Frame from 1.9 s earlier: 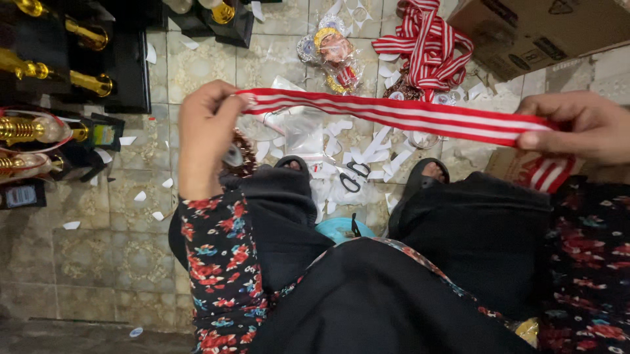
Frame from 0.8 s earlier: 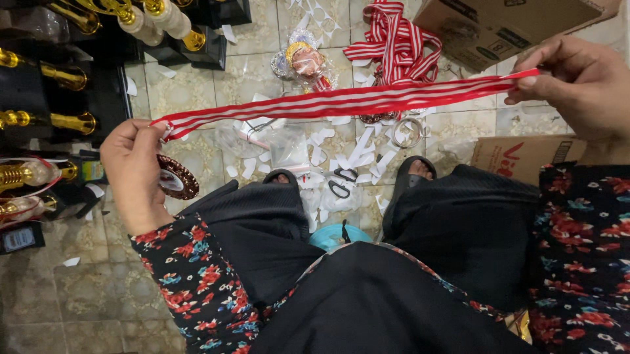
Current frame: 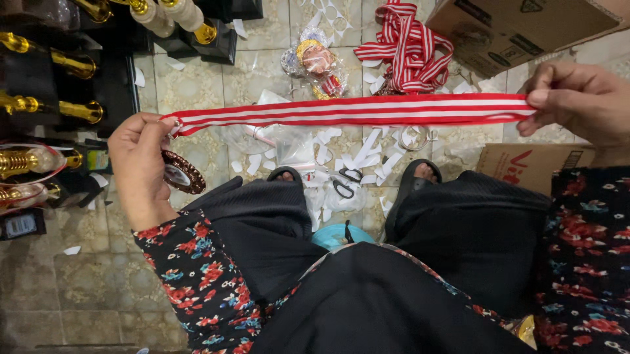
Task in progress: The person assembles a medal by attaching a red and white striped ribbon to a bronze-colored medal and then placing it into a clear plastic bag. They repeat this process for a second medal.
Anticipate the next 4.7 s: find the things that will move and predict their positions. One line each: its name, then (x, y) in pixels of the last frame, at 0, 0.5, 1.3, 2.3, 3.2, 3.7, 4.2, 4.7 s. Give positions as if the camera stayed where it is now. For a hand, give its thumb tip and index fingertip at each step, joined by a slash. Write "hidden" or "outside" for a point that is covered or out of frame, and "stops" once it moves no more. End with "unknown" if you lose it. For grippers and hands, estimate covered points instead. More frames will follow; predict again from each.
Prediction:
bronze medal with red and white striped ribbon: (320, 112) (337, 105) (348, 142) (348, 137) (377, 131) (380, 130) (362, 157) (356, 165)
left hand: (168, 121)/(167, 127) (205, 125)/(204, 128) (347, 137)/(348, 130) (348, 128)/(350, 117) (353, 152)/(358, 146) (362, 149)/(365, 142) (363, 151)/(368, 142) (360, 155)/(365, 147)
right hand: (532, 98)/(538, 98) (546, 69)/(542, 59) (362, 116)/(383, 102) (365, 122)/(330, 133) (459, 63)/(445, 53) (405, 105)/(430, 81) (404, 114)/(385, 110) (380, 141)/(363, 140)

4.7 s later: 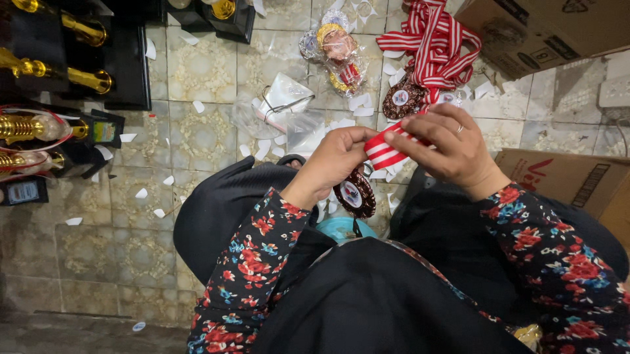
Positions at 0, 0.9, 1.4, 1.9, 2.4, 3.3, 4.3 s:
bronze medal with red and white striped ribbon: (376, 160) (375, 159) (378, 135) (384, 130) (388, 148) (366, 140) (354, 115)
left hand: (380, 150)/(387, 142) (380, 146)/(387, 137) (369, 136)/(378, 127) (377, 130)/(383, 124) (391, 133)/(396, 132) (376, 120)/(372, 117) (365, 104)/(357, 88)
right hand: (406, 138)/(388, 136) (406, 135)/(388, 131) (422, 105)/(420, 81) (394, 129)/(395, 104) (412, 119)/(431, 101) (389, 148)/(367, 161) (375, 162)/(384, 122)

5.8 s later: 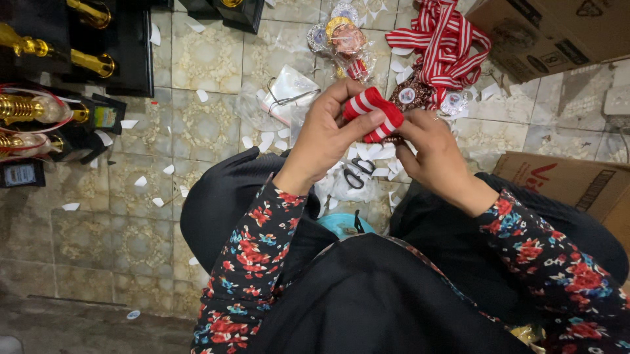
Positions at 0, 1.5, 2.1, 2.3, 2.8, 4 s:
bronze medal with red and white striped ribbon: (377, 118) (394, 124) (400, 123) (401, 126) (411, 125) (411, 121)
left hand: (383, 116)/(373, 99) (394, 125)/(385, 76) (398, 128)/(393, 102) (401, 130)/(396, 108) (405, 143)/(407, 97) (391, 114)/(375, 73)
right hand: (396, 140)/(391, 133) (403, 133)/(406, 109) (400, 137)/(401, 113) (399, 141)/(403, 113) (410, 139)/(410, 115) (406, 126)/(410, 104)

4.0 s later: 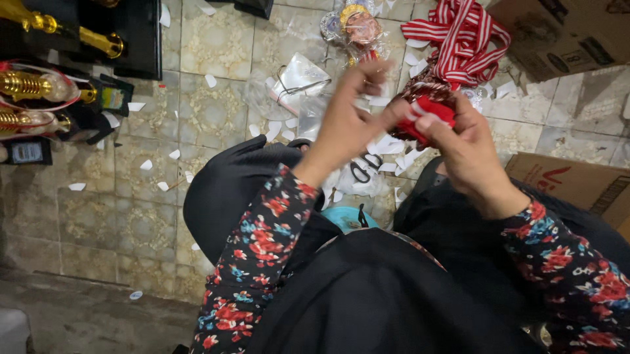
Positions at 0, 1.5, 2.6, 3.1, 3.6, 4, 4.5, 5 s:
bronze medal with red and white striped ribbon: (425, 116) (458, 103) (457, 104) (446, 110) (460, 171) (484, 182) (512, 109) (481, 122)
small clear plastic bag: hidden (315, 114) (330, 23) (396, 24) (414, 146) (436, 162) (426, 124) (419, 125)
left hand: (406, 108)/(392, 64) (326, 105)/(330, 104) (343, 33)/(335, 31) (400, 57)/(396, 50) (396, 63)/(383, 20) (427, 163)/(432, 162) (413, 124)/(407, 121) (416, 126)/(409, 122)
right hand: (420, 121)/(425, 98) (457, 105)/(462, 89) (458, 106)/(460, 87) (454, 115)/(447, 101) (460, 185)/(448, 160) (489, 199)/(476, 183) (510, 121)/(512, 103) (477, 134)/(476, 116)

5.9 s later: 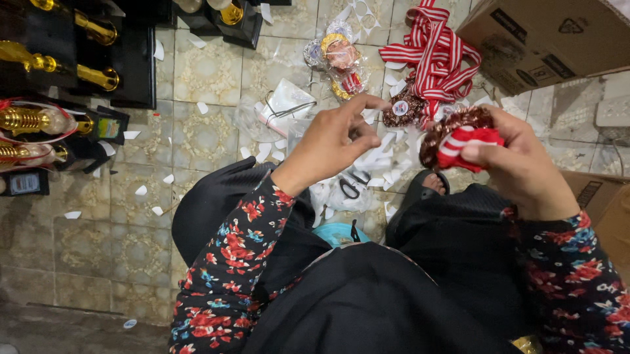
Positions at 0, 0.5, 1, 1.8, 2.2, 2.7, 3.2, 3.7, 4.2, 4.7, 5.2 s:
bronze medal with red and white striped ribbon: (460, 142) (444, 166) (429, 144) (413, 141) (408, 135) (396, 151) (393, 153) (388, 159) (390, 157) (390, 168) (389, 170)
small clear plastic bag: (387, 148) (384, 148) (386, 144) (398, 135) (398, 131) (394, 145) (393, 144) (386, 146) (388, 143) (391, 151) (393, 150)
left hand: (381, 142)/(386, 108) (368, 135)/(380, 98) (387, 150)/(391, 96) (416, 159)/(408, 95) (400, 140)/(392, 111) (408, 138)/(402, 113) (398, 131)/(400, 120) (378, 125)/(382, 126) (379, 122)/(384, 121) (388, 127)/(392, 125) (389, 122)/(393, 124)
right hand: (462, 154)/(455, 140) (446, 177)/(440, 161) (428, 155)/(436, 128) (418, 161)/(435, 124) (430, 150)/(433, 108) (419, 139)/(418, 133) (406, 152)/(410, 141) (399, 158)/(403, 153) (404, 155)/(410, 128) (399, 187)/(399, 156) (405, 185)/(404, 148)

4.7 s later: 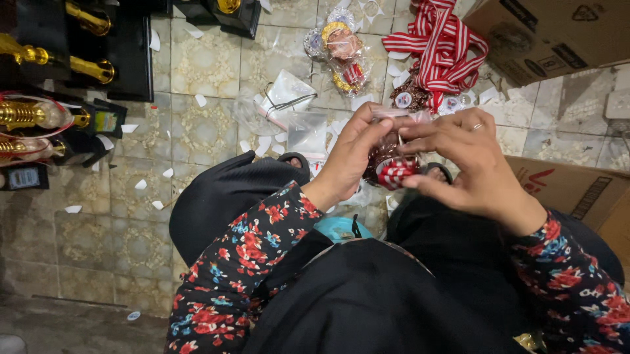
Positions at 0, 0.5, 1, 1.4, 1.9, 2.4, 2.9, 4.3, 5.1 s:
bronze medal with red and white striped ribbon: (392, 166) (392, 168) (391, 161) (394, 155) (398, 154) (403, 151) (395, 166) (396, 172) (399, 173)
small clear plastic bag: (394, 148) (395, 147) (398, 140) (395, 137) (399, 135) (406, 133) (402, 145) (399, 159) (402, 158)
left hand: (390, 122)/(395, 121) (392, 118)/(396, 119) (383, 109)/(383, 110) (380, 110)/(384, 102) (385, 114)/(389, 106) (396, 120)/(401, 106) (402, 126)/(403, 115) (404, 136)/(415, 133) (404, 127)/(417, 134)
right hand: (401, 185)/(402, 154) (408, 183)/(407, 145) (413, 164)/(429, 153) (420, 141)/(424, 121) (425, 137)/(428, 125) (431, 133)/(436, 131) (419, 149)/(432, 143) (413, 128)/(424, 131) (494, 99)/(489, 94)

